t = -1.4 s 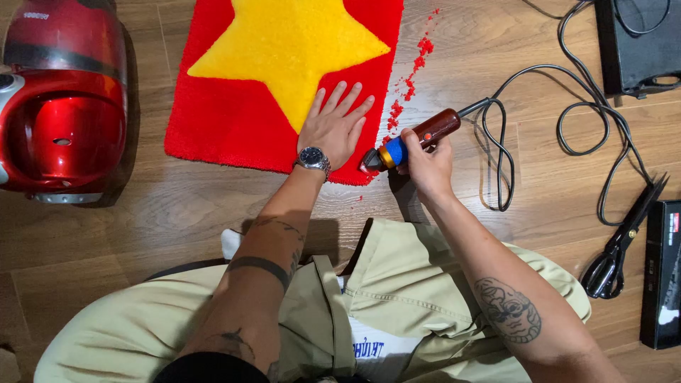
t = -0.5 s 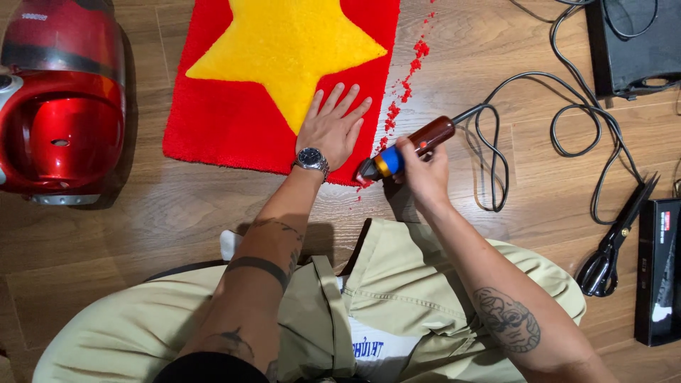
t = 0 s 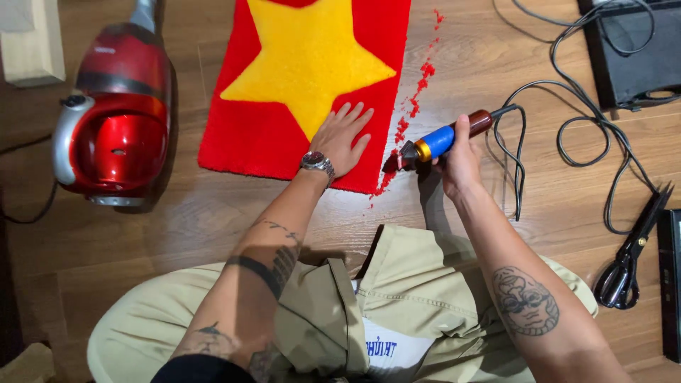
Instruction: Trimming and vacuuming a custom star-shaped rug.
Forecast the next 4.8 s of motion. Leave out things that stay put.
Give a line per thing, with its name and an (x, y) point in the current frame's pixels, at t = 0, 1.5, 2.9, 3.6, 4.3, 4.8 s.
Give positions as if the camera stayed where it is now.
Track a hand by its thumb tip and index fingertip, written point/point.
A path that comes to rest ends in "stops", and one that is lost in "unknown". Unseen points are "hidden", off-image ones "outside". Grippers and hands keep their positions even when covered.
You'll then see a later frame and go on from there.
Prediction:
blue and maroon electric trimmer: (438, 141) (457, 185) stops
red handheld vacuum with gray hose: (117, 112) (43, 119) (182, 287) (202, 274) (216, 266) (218, 266)
left hand: (367, 137)/(370, 109) outside (168, 260)/(128, 217) (192, 234)/(159, 217) (194, 216)/(167, 212) (196, 217)/(173, 214)
right hand: (465, 116)/(446, 135) (510, 89)/(477, 115) (420, 251)/(456, 258) (409, 230)/(424, 250) (459, 239)/(470, 260) (443, 220)/(469, 236)

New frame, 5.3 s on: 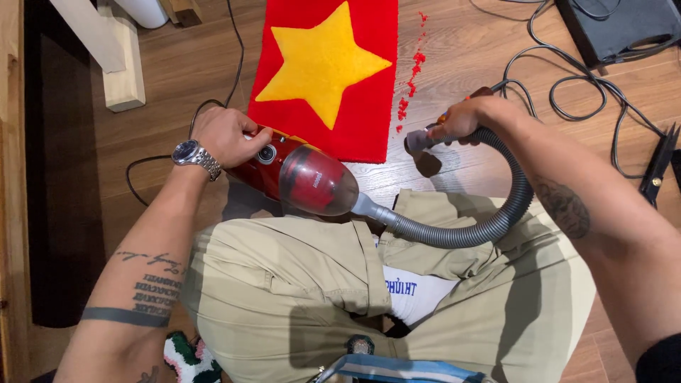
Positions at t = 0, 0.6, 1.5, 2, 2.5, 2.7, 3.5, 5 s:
left hand: (268, 132)/(251, 142) (270, 134)/(254, 144) (269, 144)/(251, 157) (365, 111)/(359, 88) (370, 118)/(370, 93) (372, 119)/(370, 95) (375, 118)/(374, 93) (391, 94)/(371, 54)
right hand: (429, 136)/(454, 142) (413, 142)/(431, 139) (432, 115)/(439, 106) (433, 100)/(431, 99) (431, 98)/(426, 99) (435, 87)/(430, 85) (461, 45)/(474, 55) (439, 26)/(439, 25)

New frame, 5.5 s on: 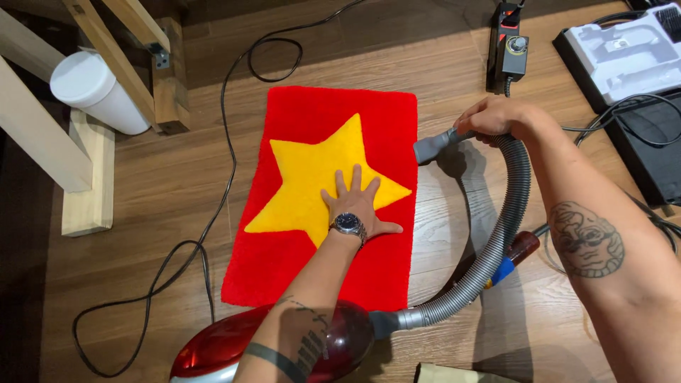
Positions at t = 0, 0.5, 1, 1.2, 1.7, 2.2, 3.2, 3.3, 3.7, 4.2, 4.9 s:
red handheld vacuum with gray hose: (271, 347) (270, 341) (272, 346) (270, 347) (264, 345) (268, 342) (269, 336) (267, 337) (271, 338) (275, 345) outside
left hand: (399, 234)/(375, 178) (400, 232)/(376, 175) (407, 226)/(386, 164) (404, 201)/(391, 164) (403, 195)/(391, 161) (402, 193)/(390, 161) (398, 190)/(388, 159) (398, 189)/(387, 157) (395, 189)/(384, 158) (366, 224)/(361, 194) outside
right hand: (461, 131)/(455, 132) (457, 104)/(457, 102) (460, 113)/(457, 99) (449, 106)/(449, 88) (458, 160)/(443, 147) (448, 121)/(437, 113) (448, 152)/(440, 146) (445, 187)/(434, 174) (431, 309)/(411, 276) (450, 362)/(430, 325) outside

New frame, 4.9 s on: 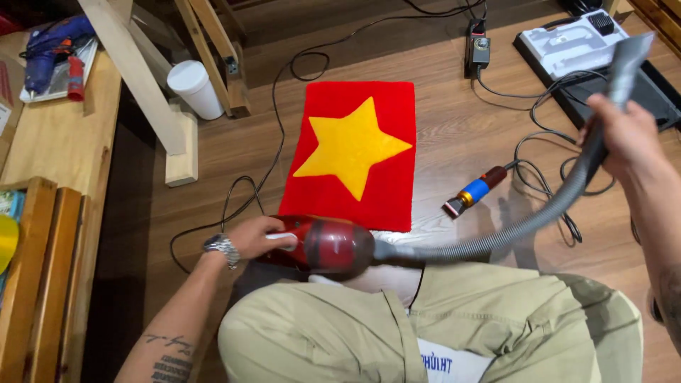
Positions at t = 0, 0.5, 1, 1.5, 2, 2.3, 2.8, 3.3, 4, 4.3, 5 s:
red rug with yellow star: (351, 147) (351, 147) (351, 147) (334, 115) (333, 125) (329, 131) (348, 143) (348, 145) (372, 143) (377, 154) (366, 148)
blue and maroon electric trimmer: (476, 190) (476, 190) (476, 190) (476, 190) (476, 190) (476, 190) (476, 190) (476, 190) (480, 119) (474, 115) (474, 115)
red handheld vacuum with gray hose: (309, 245) (228, 180) (205, 185) (196, 185) stops
left hand: (293, 241)/(283, 242) (210, 185)/(208, 204) (185, 173)/(178, 193) (233, 171)/(221, 161) (300, 193)/(287, 159) (358, 201)/(335, 175) (356, 135)/(351, 123) (289, 163)/(278, 140) (295, 158)/(278, 151) (285, 118)/(272, 125) (273, 114)/(270, 104)
right hand: (590, 98)/(595, 109) (480, 76)/(482, 77) (431, 161)/(438, 148) (371, 176)/(403, 166) (361, 194)/(377, 193) (414, 132)/(431, 118) (417, 115)/(420, 91) (414, 119)/(415, 97) (469, 119)/(473, 119) (419, 79)/(429, 84) (428, 82)/(422, 67)

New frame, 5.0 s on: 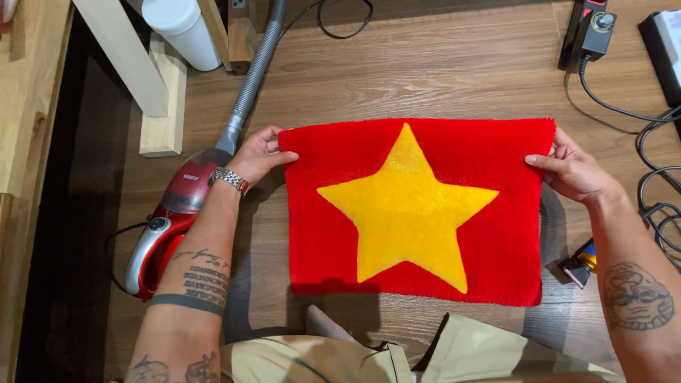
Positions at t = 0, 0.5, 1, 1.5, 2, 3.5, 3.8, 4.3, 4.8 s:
red rug with yellow star: (410, 211) (412, 212) (405, 229) (405, 227) (408, 230) (408, 237) stops
left hand: (293, 156)/(292, 139) (293, 159)/(301, 135) (305, 167)/(304, 152) (304, 171)/(297, 154) (308, 175)/(298, 153) (401, 195)/(394, 160) (415, 197)/(401, 161) (360, 191)/(349, 156) (344, 191)/(327, 154)
right hand: (528, 157)/(525, 126) (539, 160)/(538, 138) (514, 157)/(510, 143) (515, 161)/(512, 150) (514, 161)/(512, 147) (437, 193)/(441, 159) (423, 189)/(427, 158) (423, 189)/(422, 159) (461, 195)/(480, 156)

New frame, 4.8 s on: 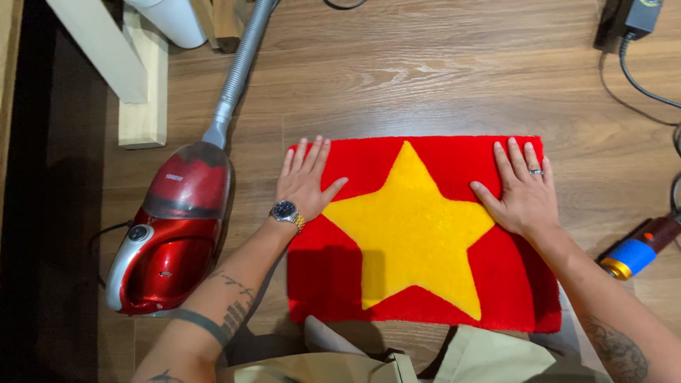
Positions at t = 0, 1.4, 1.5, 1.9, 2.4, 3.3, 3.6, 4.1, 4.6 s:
red rug with yellow star: (414, 230) (433, 198) (433, 197) (431, 214) (431, 214) (431, 214) (431, 214) (431, 214) (418, 240)
left hand: (344, 180)/(324, 138) (459, 275)/(457, 238) (476, 302)/(478, 262) (449, 288)/(426, 240) (380, 279)/(349, 233) (451, 339)/(432, 292) (434, 324)/(406, 280) (410, 316)/(377, 267) (490, 323)/(478, 274)
right hand: (473, 186)/(497, 142) (477, 257)/(500, 216) (478, 253)/(503, 212) (532, 279)/(584, 244) outside (545, 322)/(572, 285) (516, 322)/(537, 278) (514, 321)/(536, 276) outside/(502, 347)

